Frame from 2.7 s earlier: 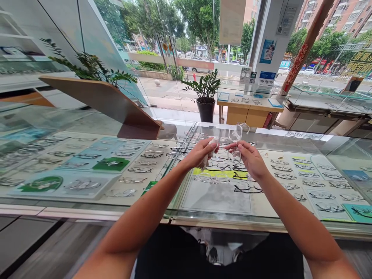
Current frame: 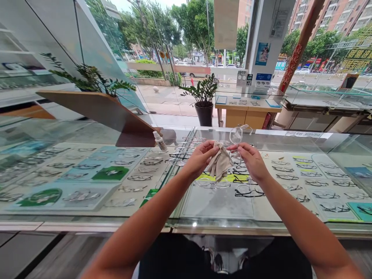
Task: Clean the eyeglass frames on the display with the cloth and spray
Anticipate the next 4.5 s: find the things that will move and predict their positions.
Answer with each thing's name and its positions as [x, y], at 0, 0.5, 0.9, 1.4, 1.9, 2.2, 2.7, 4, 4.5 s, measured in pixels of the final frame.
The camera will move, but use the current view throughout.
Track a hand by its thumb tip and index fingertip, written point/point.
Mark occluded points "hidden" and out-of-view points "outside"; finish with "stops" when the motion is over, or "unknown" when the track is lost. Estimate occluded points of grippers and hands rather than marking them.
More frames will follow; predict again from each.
clear-framed eyeglasses: [236, 146] [235, 146] [233, 148] [230, 150] [231, 149] [233, 149] [233, 149] [233, 150] [249, 97]
beige cleaning cloth: [220, 162] [222, 166] [221, 167] [221, 165] [222, 163] [221, 162] [223, 166] [231, 170] hidden
left hand: [221, 148]/[217, 148] [224, 151]/[216, 155] [226, 152]/[217, 158] [225, 153]/[218, 158] [222, 149]/[214, 154] [222, 148]/[214, 154] [225, 150]/[217, 154] [234, 169]/[232, 170] [256, 137]/[248, 132]
right hand: [237, 146]/[231, 149] [235, 147]/[230, 150] [234, 148]/[229, 151] [232, 151]/[226, 154] [233, 151]/[226, 153] [234, 149]/[228, 152] [236, 146]/[229, 152] [234, 150]/[230, 153] [253, 94]/[243, 108]

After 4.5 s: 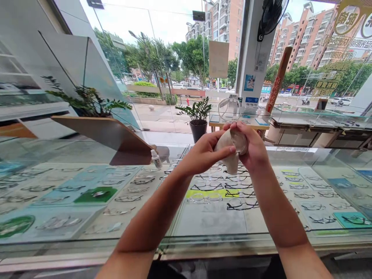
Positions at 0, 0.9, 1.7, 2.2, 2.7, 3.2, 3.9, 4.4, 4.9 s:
beige cleaning cloth: [231, 149] [233, 146] [229, 146] [224, 148] [225, 143] [220, 143] [225, 145] [221, 144] [227, 146]
left hand: [240, 154]/[235, 150] [240, 141]/[235, 148] [235, 131]/[229, 146] [239, 134]/[234, 138] [244, 150]/[236, 140] [234, 131]/[229, 137] [240, 139]/[234, 138] [232, 127]/[231, 132] [236, 138]/[234, 139]
right hand: [236, 122]/[230, 132] [241, 119]/[237, 127] [236, 120]/[232, 125] [230, 123]/[228, 128] [235, 121]/[230, 129] [235, 121]/[219, 129] [238, 119]/[226, 126] [232, 124]/[221, 126] [236, 119]/[228, 124]

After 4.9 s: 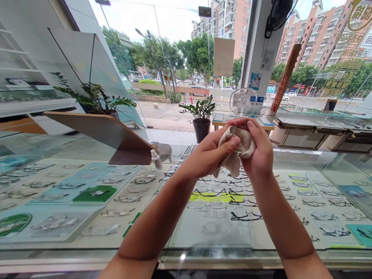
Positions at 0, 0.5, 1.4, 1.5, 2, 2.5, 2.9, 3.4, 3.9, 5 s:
clear-framed eyeglasses: [243, 122] [243, 121] [239, 121] [244, 123] [243, 122] [244, 124] [247, 122] [231, 141] stops
beige cleaning cloth: [235, 149] [234, 149] [231, 150] [234, 152] [233, 150] [236, 152] [231, 149] [215, 141] stops
left hand: [247, 141]/[243, 141] [256, 143]/[248, 136] [240, 127]/[235, 142] [243, 133]/[237, 145] [256, 141]/[245, 141] [245, 130]/[238, 146] [235, 126]/[234, 145] [212, 109]/[215, 131] [220, 126]/[219, 136] [228, 134]/[222, 132]
right hand: [247, 118]/[237, 124] [246, 119]/[235, 127] [241, 121]/[226, 123] [246, 120]/[231, 124] [248, 119]/[226, 127] [251, 115]/[226, 124] [249, 114]/[238, 120] [234, 130]/[229, 141] [228, 135]/[228, 148] [230, 135]/[228, 148]

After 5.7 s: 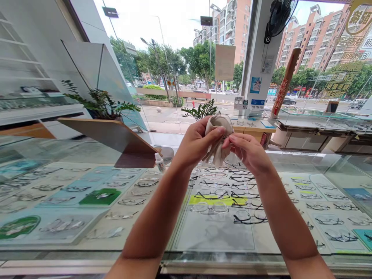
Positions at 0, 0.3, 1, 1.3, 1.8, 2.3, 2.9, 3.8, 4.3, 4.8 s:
clear-framed eyeglasses: [228, 141] [229, 141] [226, 142] [231, 142] [231, 142] [226, 142] [231, 141] [228, 141] [234, 134] [227, 133]
left hand: [227, 126]/[221, 131] [229, 133]/[222, 133] [225, 118]/[216, 135] [228, 135]/[226, 131] [235, 137]/[228, 132] [227, 117]/[224, 133] [234, 139]/[228, 134] [214, 110]/[221, 128] unknown
right hand: [227, 137]/[224, 149] [227, 139]/[225, 152] [225, 142]/[222, 153] [231, 137]/[228, 148] [228, 138]/[229, 151] [224, 139]/[225, 152] [229, 138]/[229, 149] [225, 135]/[226, 146] [236, 126]/[234, 135] [222, 139]/[220, 146]

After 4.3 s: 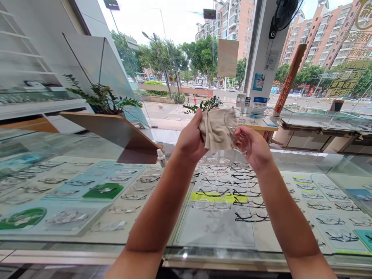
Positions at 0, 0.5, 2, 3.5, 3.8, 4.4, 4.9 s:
clear-framed eyeglasses: [237, 132] [230, 131] [250, 147] [232, 118] [234, 118] [236, 118] [240, 119]
beige cleaning cloth: [220, 134] [219, 131] [213, 137] [191, 122] [194, 122] [196, 122] [201, 125]
right hand: [239, 124]/[237, 133] [225, 137]/[223, 143] [249, 140]/[249, 159] [248, 136]/[260, 115] [250, 131]/[258, 115] [252, 129]/[258, 116] [254, 132]/[261, 115]

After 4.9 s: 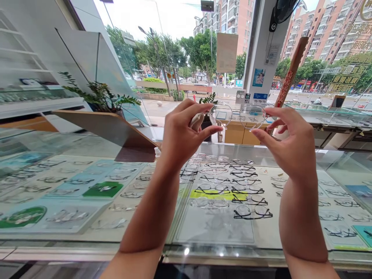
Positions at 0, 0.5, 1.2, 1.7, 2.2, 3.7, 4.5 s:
beige cleaning cloth: [197, 122] [205, 124] [198, 121] [197, 121] [199, 122] [199, 122] [200, 125]
left hand: [226, 130]/[215, 108] [232, 131]/[222, 111] [230, 130]/[213, 112] [229, 131]/[215, 105] [227, 127]/[215, 112] [227, 122]/[207, 95] [230, 123]/[208, 95]
right hand: [252, 129]/[259, 111] [257, 129]/[260, 109] [253, 129]/[255, 115] [251, 129]/[256, 113] [253, 128]/[259, 114] [261, 116]/[256, 96] [251, 118]/[257, 88]

